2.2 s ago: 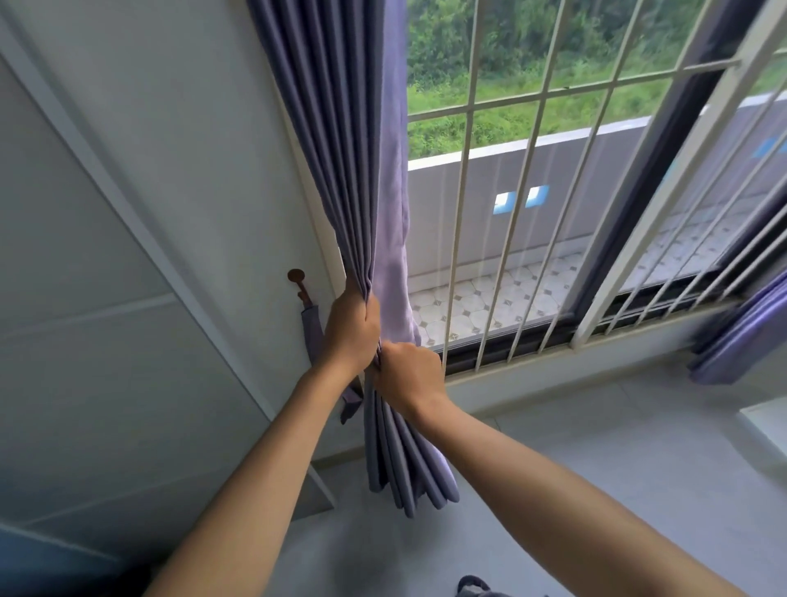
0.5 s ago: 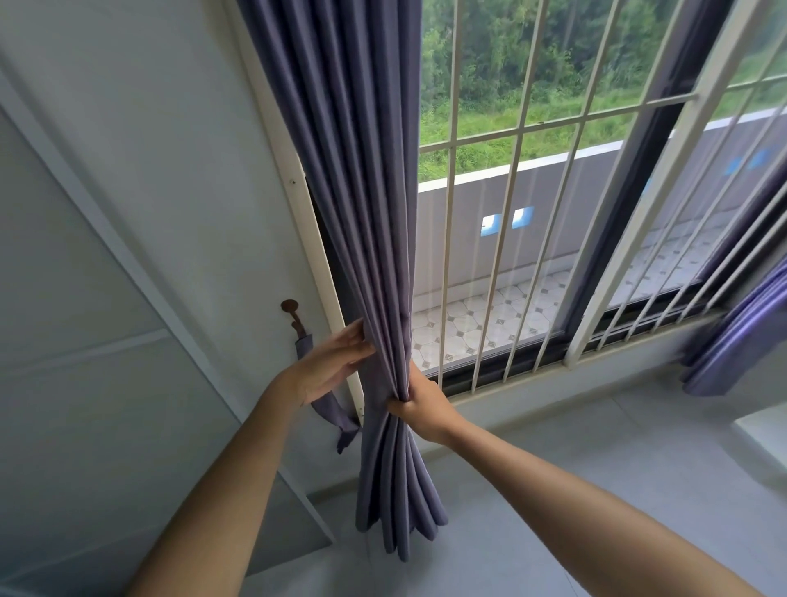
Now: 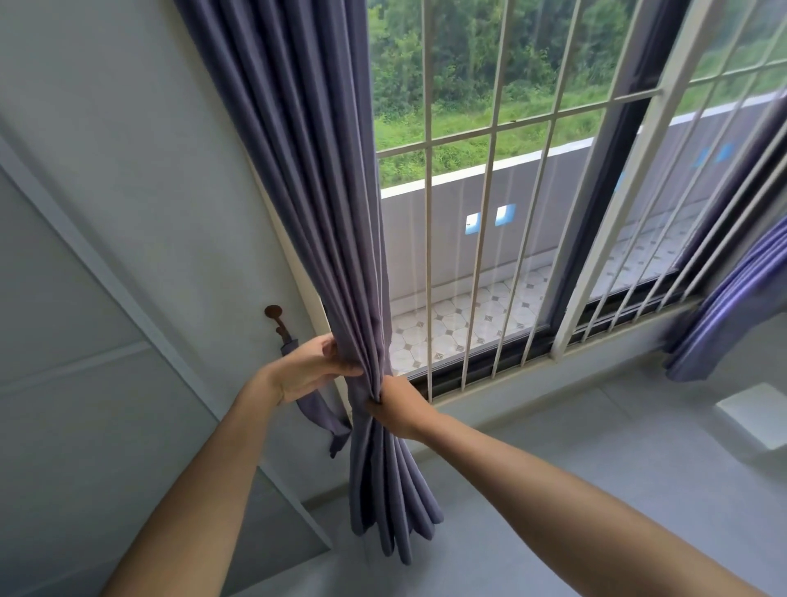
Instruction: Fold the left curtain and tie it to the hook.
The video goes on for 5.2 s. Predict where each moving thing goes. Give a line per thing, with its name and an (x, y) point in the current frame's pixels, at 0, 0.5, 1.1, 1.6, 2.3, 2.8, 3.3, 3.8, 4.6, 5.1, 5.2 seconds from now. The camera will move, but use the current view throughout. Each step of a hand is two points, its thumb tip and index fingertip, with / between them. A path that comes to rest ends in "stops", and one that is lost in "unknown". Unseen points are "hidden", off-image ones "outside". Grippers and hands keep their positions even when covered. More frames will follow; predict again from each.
purple pleated curtain: (337, 246) (336, 250) (339, 252) (337, 247) (339, 243) (342, 239) (345, 236) (348, 232) (340, 221) (336, 225) (343, 226)
left hand: (365, 377)/(374, 348) (378, 376)/(383, 345) (382, 378)/(383, 348) (359, 363)/(356, 345) (365, 351)/(354, 339) (360, 340)/(349, 326) (356, 332)/(349, 330) (359, 329)/(362, 333) (370, 303)/(340, 308) (356, 308)/(344, 307) (359, 311)/(348, 311)
right hand: (374, 401)/(378, 407) (364, 404)/(379, 400) (379, 396)/(388, 387) (370, 400)/(380, 392) (380, 386)/(383, 383) (380, 382)/(380, 374) (365, 383)/(369, 381) (365, 366)/(373, 368) (370, 350)/(373, 346) (360, 362)/(363, 352) (358, 362)/(363, 352)

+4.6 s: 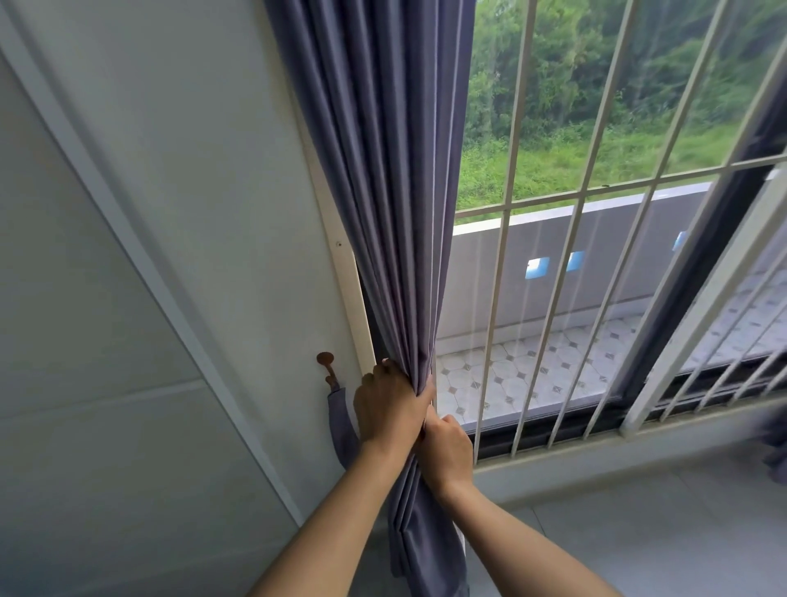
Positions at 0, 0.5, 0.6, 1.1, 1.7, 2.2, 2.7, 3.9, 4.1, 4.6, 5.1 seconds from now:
purple pleated curtain: (406, 277) (401, 281) (408, 283) (407, 281) (404, 277) (388, 279) (389, 279) (398, 279) (396, 282) (406, 279) (406, 285)
purple fabric tieback strap: (343, 433) (343, 433) (343, 433) (343, 433) (355, 444) (362, 493) (402, 490) (401, 456) (422, 470) (365, 421) (367, 421)
left hand: (429, 371)/(396, 370) (413, 374)/(400, 368) (417, 378)/(404, 375) (401, 377)/(400, 373) (352, 424)/(348, 435) (362, 464)/(362, 471) (413, 486)/(412, 479) (398, 454)/(386, 452) (399, 421)/(395, 413) (432, 413)/(409, 399) (449, 410)/(414, 413)
right hand: (422, 418)/(425, 412) (410, 429)/(414, 417) (408, 431)/(414, 417) (406, 404)/(419, 419) (413, 407)/(431, 415) (407, 407)/(421, 424) (396, 423)/(407, 429) (415, 449)/(417, 435) (416, 446)/(424, 448) (428, 439)/(431, 447) (436, 441)/(442, 453)

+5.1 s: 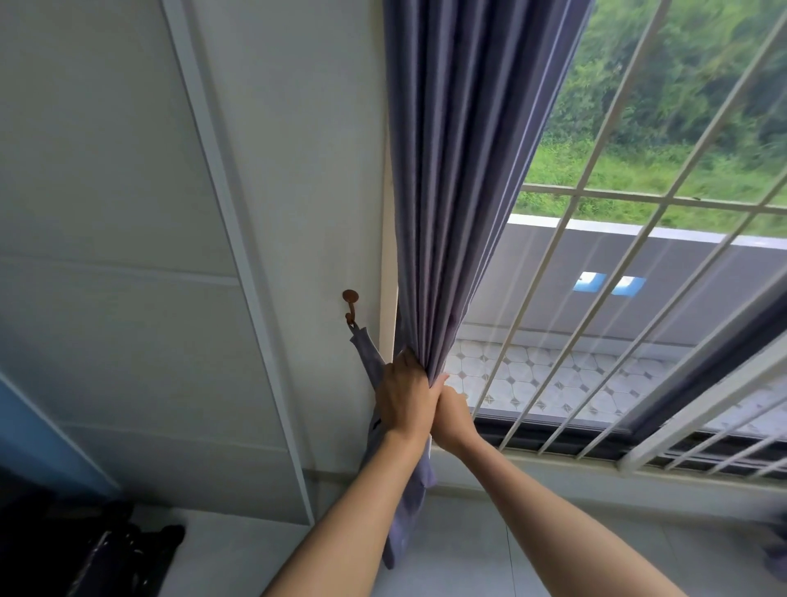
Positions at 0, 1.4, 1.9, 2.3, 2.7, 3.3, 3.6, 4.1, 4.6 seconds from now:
purple pleated curtain: (448, 246) (435, 237) (432, 237) (438, 238) (439, 233) (432, 239) (407, 240) (417, 240) (453, 219)
purple fabric tieback strap: (371, 359) (448, 367) (424, 363) (419, 370) (413, 379) (397, 384) (399, 386) (394, 380) (372, 360)
left hand: (451, 377)/(417, 370) (410, 370)/(406, 373) (406, 368)/(400, 372) (409, 366)/(402, 367) (406, 363)/(399, 352) (378, 359)/(387, 354) (379, 338)/(383, 342) (395, 341)/(394, 341) (351, 331)/(347, 333)
right hand: (430, 402)/(432, 414) (449, 353)/(449, 355) (416, 338)/(411, 333) unknown

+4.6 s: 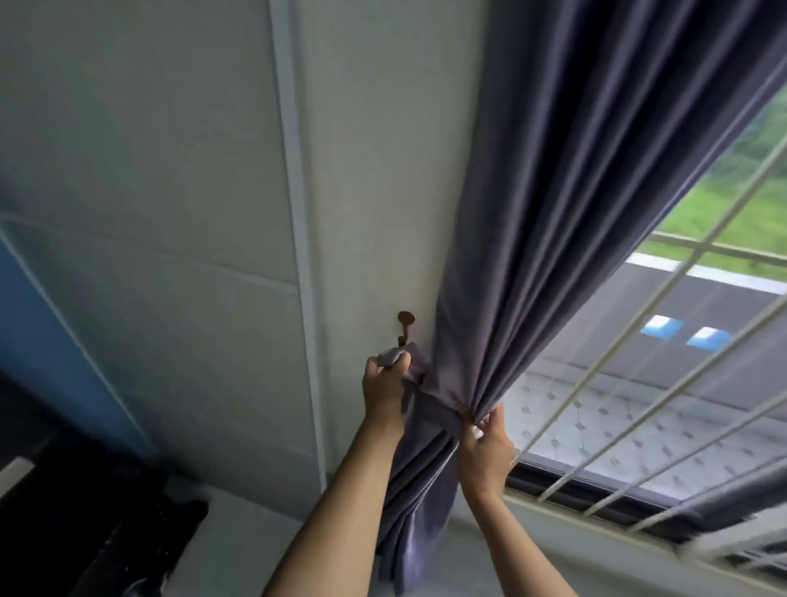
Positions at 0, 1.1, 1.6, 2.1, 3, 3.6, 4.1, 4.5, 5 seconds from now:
purple pleated curtain: (535, 252) (542, 258) (538, 259) (541, 259) (543, 263) (550, 259) (562, 267) (540, 265) (530, 267)
purple fabric tieback strap: (424, 396) (397, 373) (430, 449) (473, 440) (499, 441) (510, 445) (502, 444) (459, 421) (453, 424)
left hand: (404, 358)/(399, 359) (379, 359)/(379, 356) (445, 502)/(442, 485) (454, 511)/(479, 499) (464, 381)/(469, 377) (464, 386)/(466, 390) (471, 394)/(475, 390) (453, 403)/(462, 384) (441, 400)/(454, 398)
right hand: (468, 416)/(475, 410) (477, 406)/(491, 408) (458, 408)/(479, 397) (478, 445)/(473, 435) (519, 457)/(527, 471) (543, 469)/(538, 473) (535, 464)/(546, 485) (519, 388)/(526, 403) (489, 372)/(474, 388)

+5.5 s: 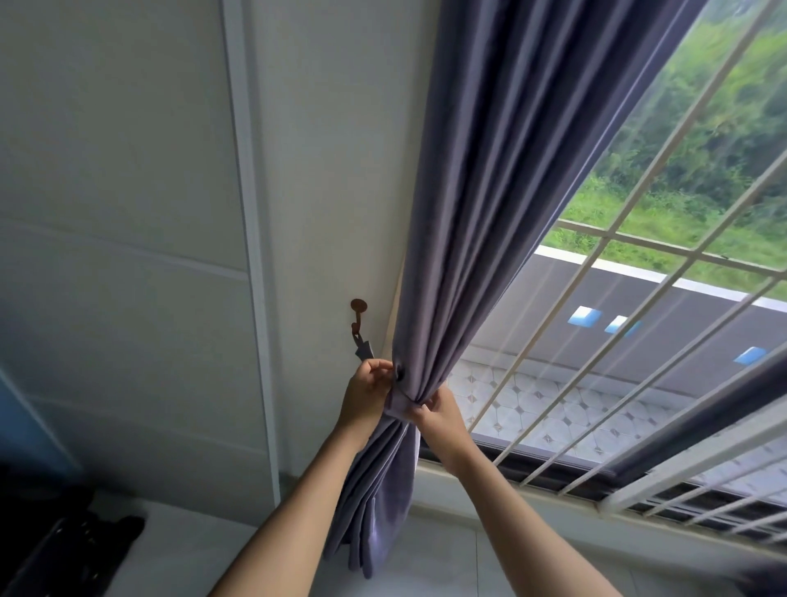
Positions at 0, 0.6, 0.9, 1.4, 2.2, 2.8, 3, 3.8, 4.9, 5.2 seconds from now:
purple pleated curtain: (470, 252) (471, 257) (471, 257) (482, 238) (504, 255) (510, 254) (512, 257) (512, 255) (498, 268) (519, 261)
purple fabric tieback strap: (401, 405) (398, 397) (396, 396) (385, 395) (393, 387) (399, 389) (398, 390) (398, 390) (404, 382) (404, 382)
left hand: (391, 371)/(393, 370) (395, 358)/(402, 360) (392, 366)/(393, 366) (369, 340)/(382, 347) (349, 318)/(354, 320) (355, 325)/(356, 316) (359, 324)/(352, 309) (358, 328)/(356, 314) (397, 421)/(393, 405) (394, 412)/(401, 423)
right hand: (395, 413)/(397, 381) (418, 403)/(411, 387) (411, 400)/(412, 385) (376, 421)/(402, 402) (406, 422)/(412, 432) (410, 421)/(416, 433) (408, 422)/(415, 434) (408, 423)/(417, 433) (402, 434)/(409, 443) (409, 425)/(408, 431)

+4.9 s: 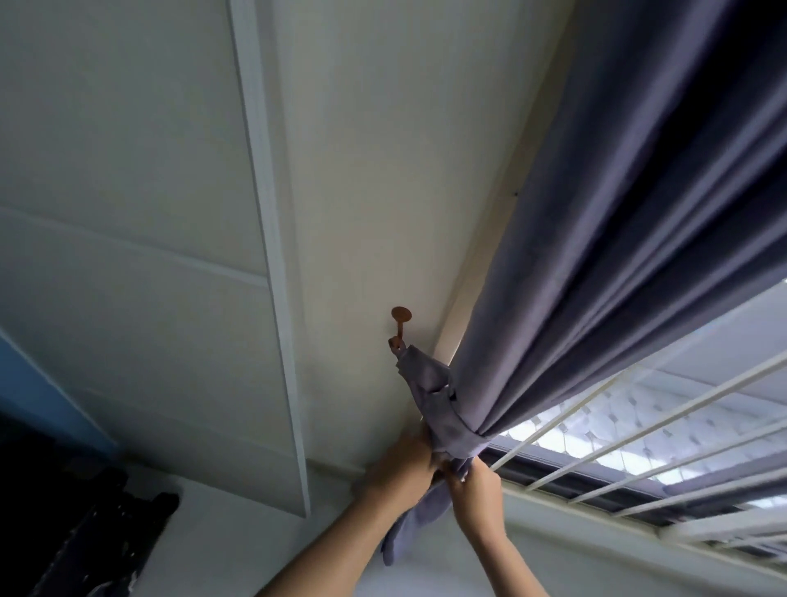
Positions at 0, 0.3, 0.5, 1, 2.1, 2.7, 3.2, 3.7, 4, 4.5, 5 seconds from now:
purple pleated curtain: (584, 271) (615, 264) (600, 232) (641, 206) (600, 206) (579, 218) (590, 213) (599, 216) (590, 239) (576, 262) (557, 272)
left hand: (445, 455)/(439, 432) (441, 442)/(449, 457) (435, 451)/(429, 412) (537, 374)/(504, 337) (504, 361)/(496, 358) (513, 395)/(490, 361) (495, 400)/(488, 369) (437, 433)/(421, 396) (444, 436)/(432, 429) (426, 445)/(416, 445) (423, 474)/(405, 466)
right hand: (449, 467)/(458, 481) (457, 457)/(456, 466) (504, 474)/(521, 426) (598, 356)/(655, 320) (520, 397)/(518, 408) (499, 412)/(498, 421) (496, 416)/(494, 417) (453, 446)/(470, 423) (457, 438)/(466, 439) (467, 464)/(468, 445) (449, 498)/(464, 481)

